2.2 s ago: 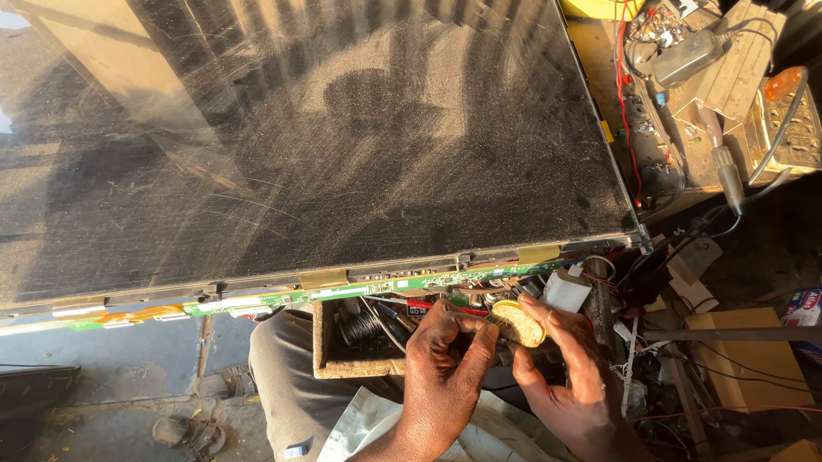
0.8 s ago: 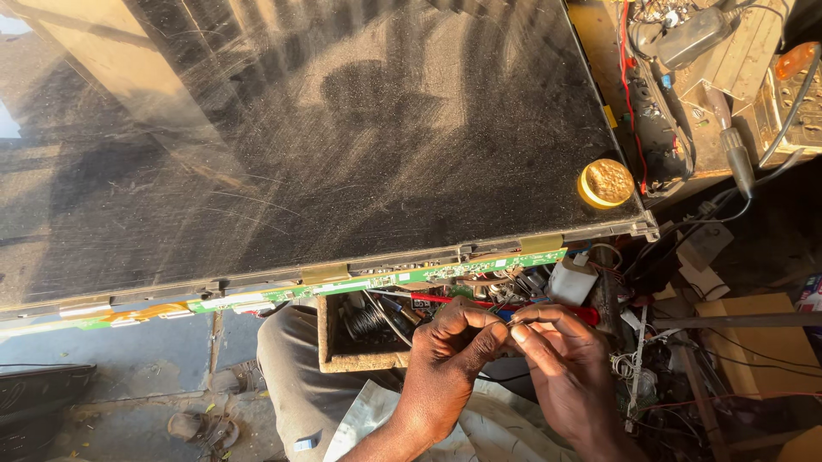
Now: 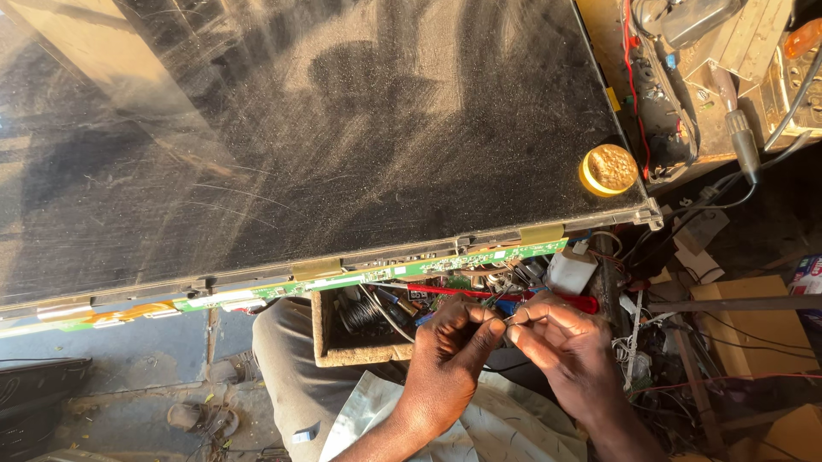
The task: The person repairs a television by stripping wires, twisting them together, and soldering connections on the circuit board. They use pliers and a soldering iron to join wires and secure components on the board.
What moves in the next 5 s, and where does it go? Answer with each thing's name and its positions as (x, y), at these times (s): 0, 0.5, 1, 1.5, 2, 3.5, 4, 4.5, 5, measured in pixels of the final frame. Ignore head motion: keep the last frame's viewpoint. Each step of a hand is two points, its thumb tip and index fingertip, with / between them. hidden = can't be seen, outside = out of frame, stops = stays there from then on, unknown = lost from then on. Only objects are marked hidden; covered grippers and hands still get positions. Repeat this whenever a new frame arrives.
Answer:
right hand: (517, 334)/(514, 328) (533, 326)/(540, 304) (514, 328)/(517, 315) (517, 327)/(521, 308) (516, 336)/(524, 313) (516, 332)/(551, 313) (519, 331)/(533, 291) (517, 329)/(511, 306) (512, 341)/(509, 317)

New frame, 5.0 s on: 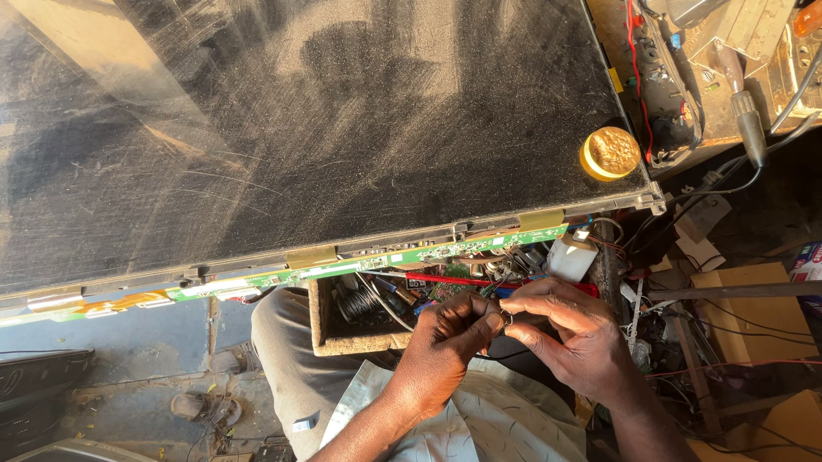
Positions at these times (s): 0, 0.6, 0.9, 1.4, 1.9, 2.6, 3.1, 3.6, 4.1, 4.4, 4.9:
black-handled soldering iron: (744, 105) (744, 105) (744, 105) (744, 105) (744, 105) (744, 105) (744, 105) (744, 105) (744, 105) (744, 105) (773, 102)
thin wire strand: (506, 317) (507, 316) (507, 314) (507, 314) (505, 311) (501, 307) (502, 305) (500, 305) (490, 304) (500, 308) (498, 314)
left hand: (498, 317)/(501, 328) (498, 315)/(503, 326) (497, 314)/(502, 325) (498, 315)/(501, 325) (497, 314)/(500, 325) (496, 314)/(498, 320) (496, 312)/(499, 317) (492, 310)/(496, 316) (480, 310)/(482, 311) (487, 315)/(488, 320) (490, 318)/(495, 322)
right hand: (510, 331)/(508, 306) (512, 328)/(512, 306) (514, 326)/(511, 305) (514, 327)/(510, 303) (516, 327)/(515, 299) (516, 319)/(520, 287) (517, 318)/(521, 286) (511, 319)/(516, 276) (723, 212)/(767, 196) (754, 157)/(785, 151) (788, 140)/(804, 132)

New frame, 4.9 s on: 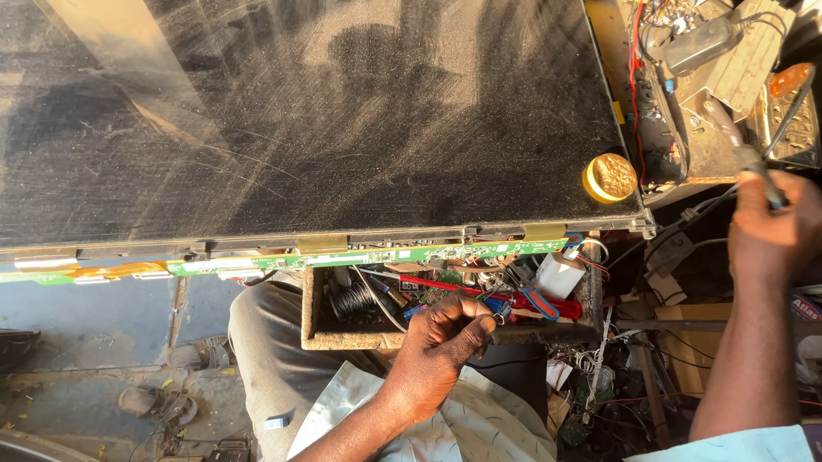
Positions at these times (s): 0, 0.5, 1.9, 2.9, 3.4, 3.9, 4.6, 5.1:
black-handled soldering iron: (748, 157) (763, 325) (619, 328) stops
thin wire strand: (498, 320) (512, 328) (517, 335) stops
left hand: (491, 322)/(494, 327) (500, 328)/(502, 332) (508, 336)/(508, 346) stops
right hand: (751, 193)/(764, 188) (802, 349)/(785, 332) (676, 331)/(663, 322) (674, 331)/(662, 323) (674, 333)/(666, 323) (671, 333)/(659, 326) (674, 331)/(662, 320) (676, 329)/(662, 318)

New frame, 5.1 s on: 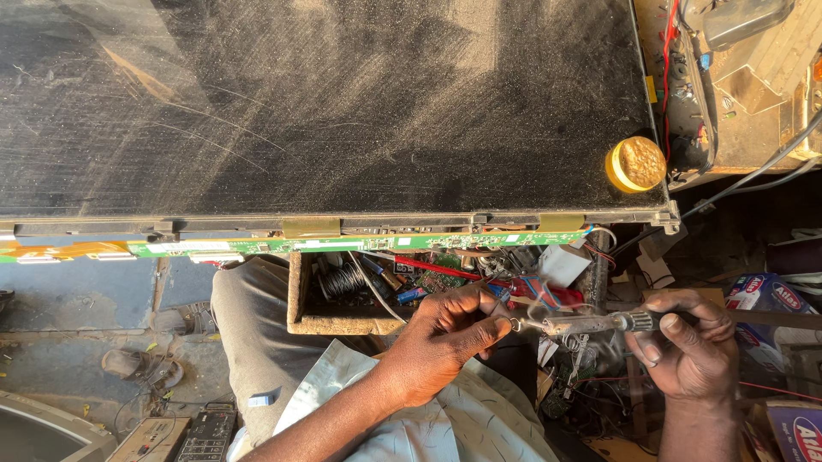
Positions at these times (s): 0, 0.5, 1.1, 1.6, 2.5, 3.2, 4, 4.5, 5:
black-handled soldering iron: (625, 321) (624, 322) (624, 323) (621, 321) (622, 320) (687, 330) (707, 336) (799, 296) (783, 173)
thin wire strand: (515, 325) (515, 326) (514, 326) (514, 325) (515, 324) (517, 335) (515, 352) (503, 339) (504, 342)
left hand: (507, 326)/(509, 333) (504, 328)/(505, 336) (505, 327)/(505, 336) (506, 326)/(506, 336) (503, 325)/(503, 335) (507, 332)/(509, 339) (503, 342)/(512, 348) (494, 336)/(498, 339) (493, 341)/(498, 340)
right hand: (675, 321)/(662, 310) (672, 324)/(658, 314) (671, 324)/(657, 314) (668, 323)/(655, 314) (669, 321)/(659, 310) (732, 341)/(723, 333) (752, 349)/(739, 343) outside/(805, 341) (787, 190)/(796, 184)

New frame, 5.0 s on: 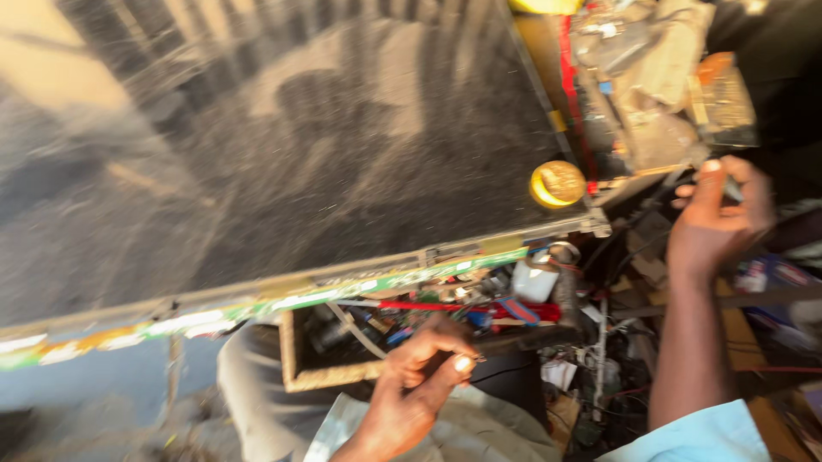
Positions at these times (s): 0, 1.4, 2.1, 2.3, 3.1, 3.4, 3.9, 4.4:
black-handled soldering iron: (700, 157) (672, 150) stops
thin wire strand: (477, 361) (491, 349) (495, 350) (497, 350) (502, 354) (500, 354) (502, 338) (511, 320)
left hand: (466, 362)/(471, 360) (483, 353)/(490, 349) (484, 354)/(490, 349) (487, 355)/(487, 348) (496, 367)/(498, 351) (492, 361)/(494, 350) (482, 351)/(482, 337) (470, 342)/(471, 333)
right hand: (711, 169)/(718, 162) (495, 353)/(507, 339) (502, 352)/(512, 341) (504, 352)/(516, 342) (503, 353)/(513, 343) (503, 352)/(515, 340) (529, 333)/(541, 314) (555, 304)/(572, 297)

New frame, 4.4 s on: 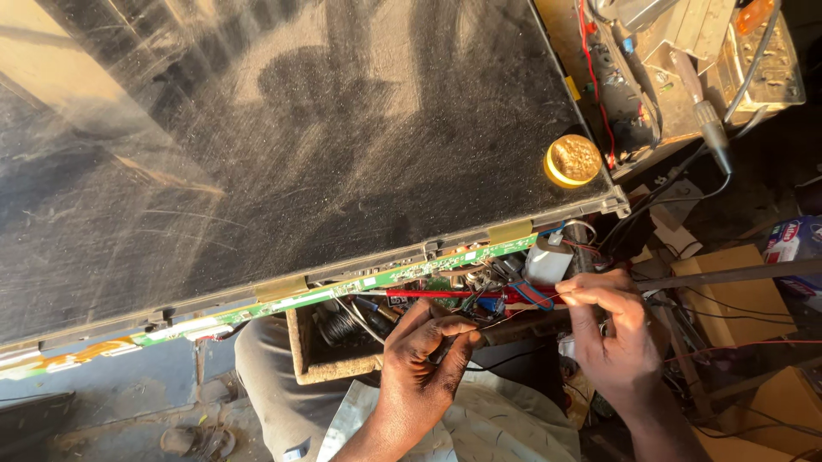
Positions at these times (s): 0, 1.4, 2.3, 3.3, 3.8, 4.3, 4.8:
thin wire strand: (516, 313) (550, 261) (574, 237) (552, 239) (520, 226) (493, 227) (499, 209)
left hand: (473, 336)/(473, 327) (413, 334)/(411, 324) (441, 330)/(439, 319) (443, 325)/(446, 322) (442, 316)/(444, 311) (433, 308)/(432, 302) (421, 321)/(420, 311)
right hand: (565, 296)/(583, 290) (716, 185)/(742, 174) (767, 135)/(802, 122) (690, 119)/(721, 98) (627, 116)/(636, 101) (580, 122)/(575, 109) (585, 109)/(581, 97)

